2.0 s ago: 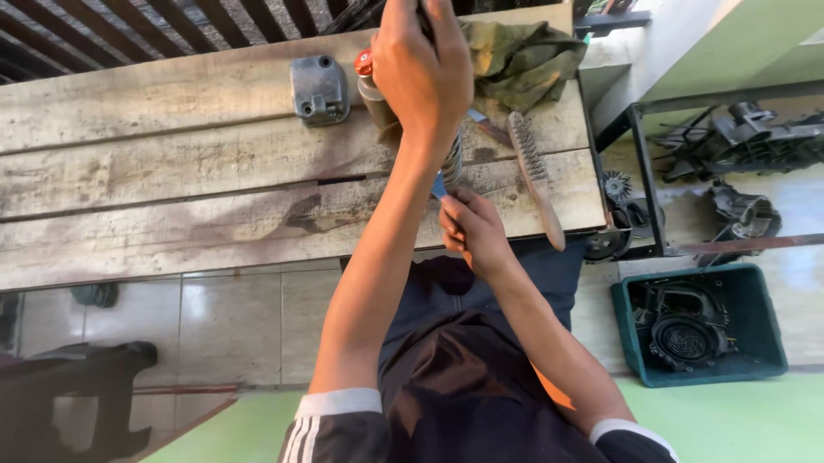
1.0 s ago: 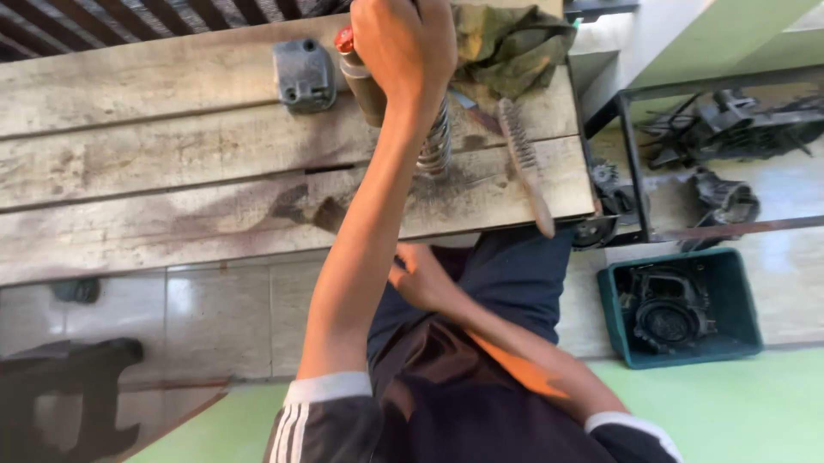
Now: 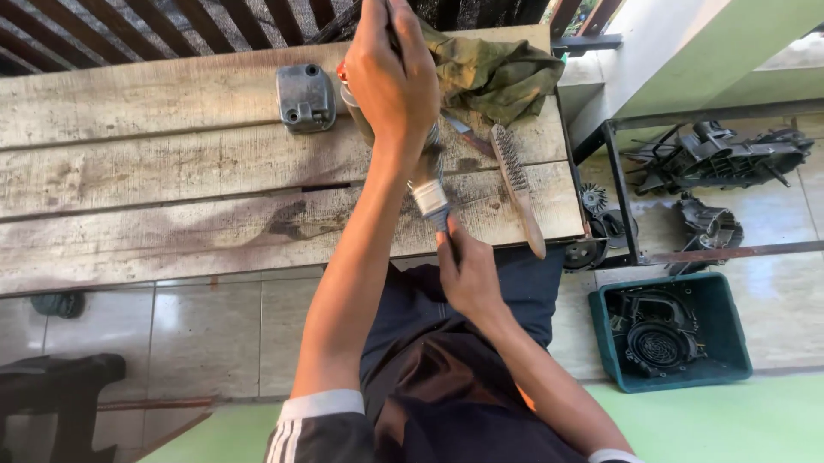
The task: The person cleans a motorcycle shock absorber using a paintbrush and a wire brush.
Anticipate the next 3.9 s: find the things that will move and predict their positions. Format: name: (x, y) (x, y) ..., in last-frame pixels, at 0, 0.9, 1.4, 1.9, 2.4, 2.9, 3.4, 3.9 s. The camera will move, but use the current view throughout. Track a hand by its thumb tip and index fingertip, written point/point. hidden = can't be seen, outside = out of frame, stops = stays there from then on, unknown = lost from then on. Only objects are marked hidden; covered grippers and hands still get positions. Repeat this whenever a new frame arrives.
coil-spring shock absorber with red collar: (406, 116) (415, 108) (422, 109) (419, 109) (420, 122) (415, 120) (416, 121) (414, 130)
blue-handled paintbrush: (435, 211) (558, 142) (389, 219) (510, 152) (368, 235) (614, 141) (474, 163) (380, 207)
left hand: outside/(399, 19) (448, 9)/(437, 36) (459, 7)/(449, 28) (445, 2)/(437, 29) (449, 10)/(445, 25) (420, 12)/(420, 31) (424, 17)/(423, 35) (423, 15)/(419, 27)
right hand: (438, 237)/(438, 214) (548, 171)/(557, 149) (416, 238)/(406, 232) (523, 169)/(537, 139) (399, 255)/(391, 257) (587, 172)/(571, 165) (479, 185)/(464, 180) (406, 239)/(407, 249)

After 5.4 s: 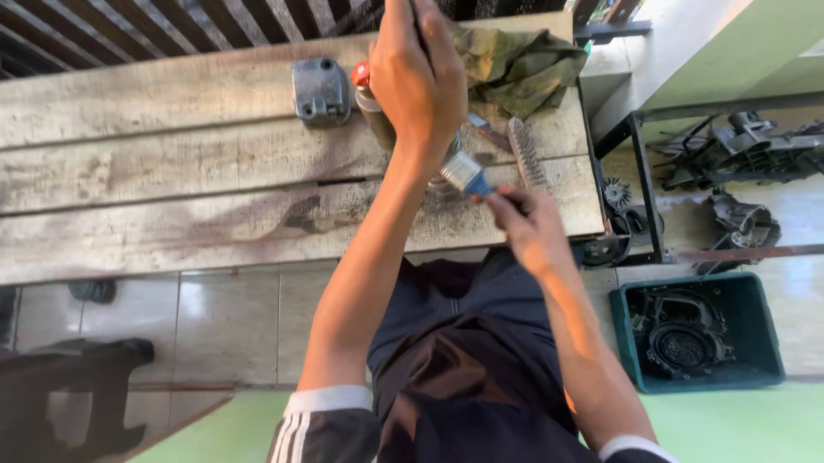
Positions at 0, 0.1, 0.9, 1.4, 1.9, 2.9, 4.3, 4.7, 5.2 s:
coil-spring shock absorber with red collar: (425, 116) (427, 107) (443, 123) (441, 116) (442, 104) (457, 104) hidden (440, 93) (438, 98)
blue-handled paintbrush: (474, 181) (487, 164) (507, 125) (559, 160) (409, 264) (555, 131) (391, 254) (464, 174) (508, 145)
left hand: outside/(428, 11) outside/(433, 11) (490, 39)/(470, 57) (465, 28)/(448, 60) outside/(444, 28) outside/(488, 1) unknown
right hand: (489, 194)/(476, 195) (503, 185)/(493, 188) (530, 145)/(521, 139) (558, 191)/(551, 197) (439, 279)/(430, 256) (569, 166)/(575, 127) (416, 268)/(414, 253) (488, 195)/(476, 197) (531, 162)/(521, 152)

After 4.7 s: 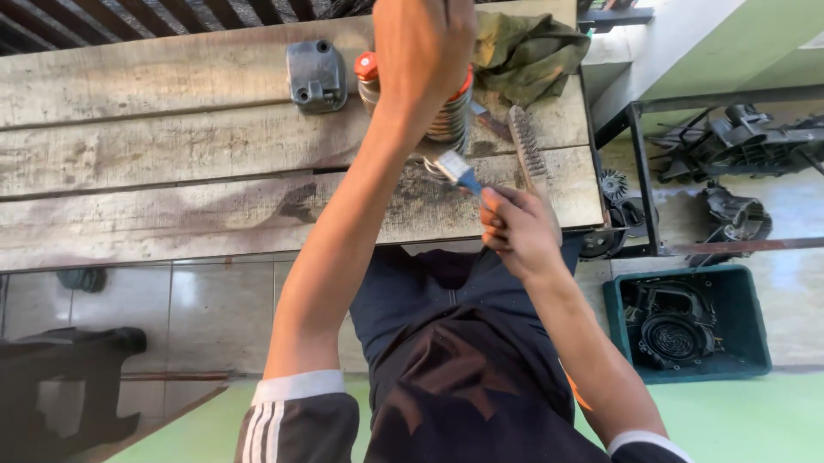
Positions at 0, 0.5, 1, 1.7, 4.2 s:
coil-spring shock absorber with red collar: (440, 93) (438, 97) (430, 105) (406, 106) hidden
blue-handled paintbrush: (463, 175) (508, 146) (449, 220) (432, 255) (560, 152)
left hand: outside/(447, 16) (458, 6)/(457, 26) (446, 26)/(438, 51) (400, 19)/(403, 46) unknown
right hand: (488, 195)/(475, 198) (532, 163)/(522, 153) (468, 236)/(465, 229) (452, 265)/(449, 250) (581, 171)/(573, 158)

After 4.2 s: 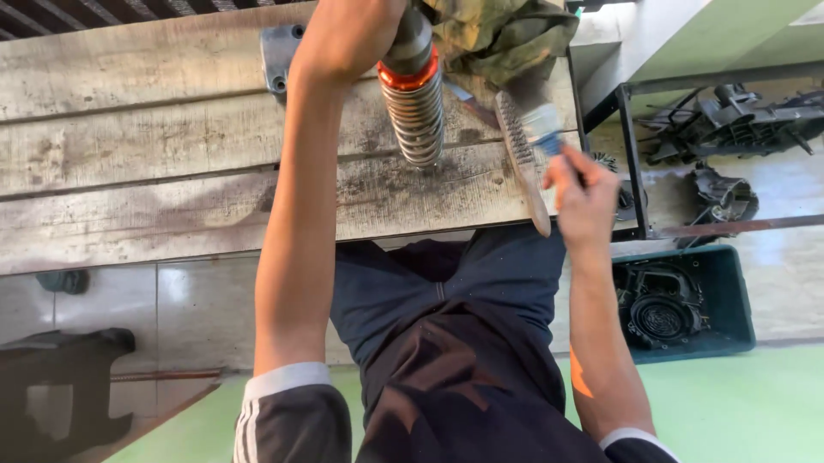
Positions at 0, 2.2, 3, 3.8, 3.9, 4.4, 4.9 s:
coil-spring shock absorber with red collar: hidden (396, 80) (384, 113) (411, 111) stops
blue-handled paintbrush: (547, 136) (480, 145) (445, 211) (401, 260) (437, 216) (460, 195) (498, 176)
right hand: (569, 155)/(561, 143) (491, 173)/(491, 151) (463, 224)/(465, 207) (417, 273)/(415, 256) (449, 236)/(452, 216) (467, 230)/(471, 202) (516, 189)/(523, 171)

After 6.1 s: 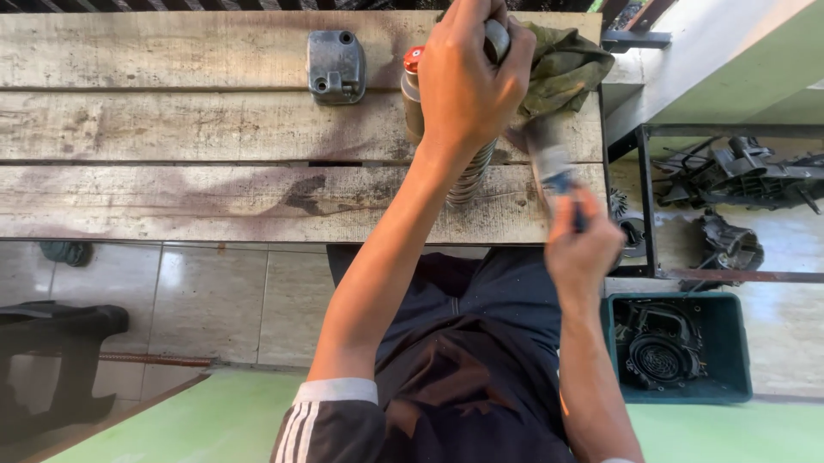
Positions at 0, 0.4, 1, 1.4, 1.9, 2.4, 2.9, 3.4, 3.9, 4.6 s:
coil-spring shock absorber with red collar: (470, 118) (474, 102) (467, 107) (466, 107) (486, 126) (430, 99) (454, 101) (455, 100) (455, 94) (438, 97)
blue-handled paintbrush: (558, 177) (399, 283) (547, 180) (486, 194) (582, 185) (557, 184) (501, 210) (503, 203) (604, 160) (582, 160)
left hand: (514, 20)/(497, 17) outside/(520, 2) outside outside (528, 87)/(529, 51) (423, 16)/(418, 9) (475, 14)/(468, 6) (475, 10)/(468, 11) outside/(454, 30) outside/(417, 8)
right hand: (556, 197)/(562, 185) (433, 288)/(427, 274) (541, 223)/(545, 202) (507, 221)/(509, 201) (600, 211)/(607, 195) (577, 191)/(596, 173) (520, 208)/(530, 199) (531, 194)/(543, 190) (612, 175)/(616, 184) (583, 177)/(586, 180)

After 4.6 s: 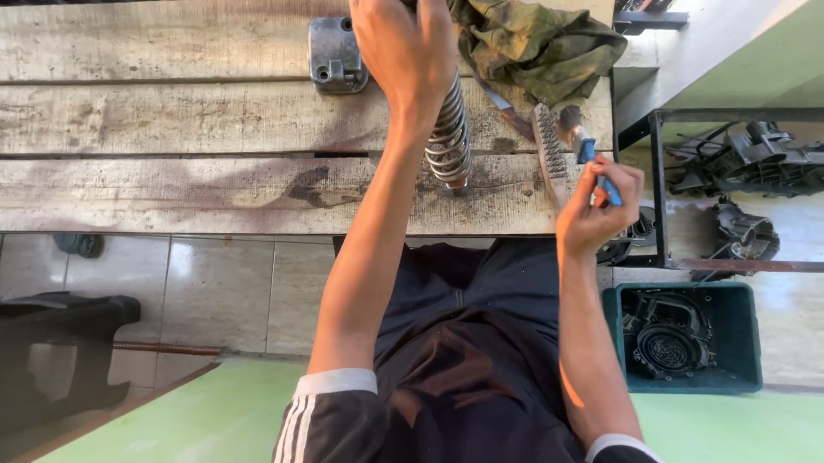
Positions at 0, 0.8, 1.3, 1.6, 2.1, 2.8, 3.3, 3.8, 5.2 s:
coil-spring shock absorber with red collar: (435, 87) (454, 93) (452, 90) (457, 87) (457, 89) (459, 86) (460, 89) (464, 93) (452, 83)
blue-handled paintbrush: (586, 150) (547, 141) (543, 195) (508, 185) (501, 188) (483, 198) (430, 259) (558, 174) (475, 221)
right hand: (586, 168)/(590, 171) (580, 135)/(595, 133) (569, 186)/(581, 179) (530, 174)/(541, 167) (520, 201)/(529, 198) (499, 208)/(498, 209) (435, 256)/(436, 249) (580, 182)/(595, 179) (496, 219)/(507, 212)

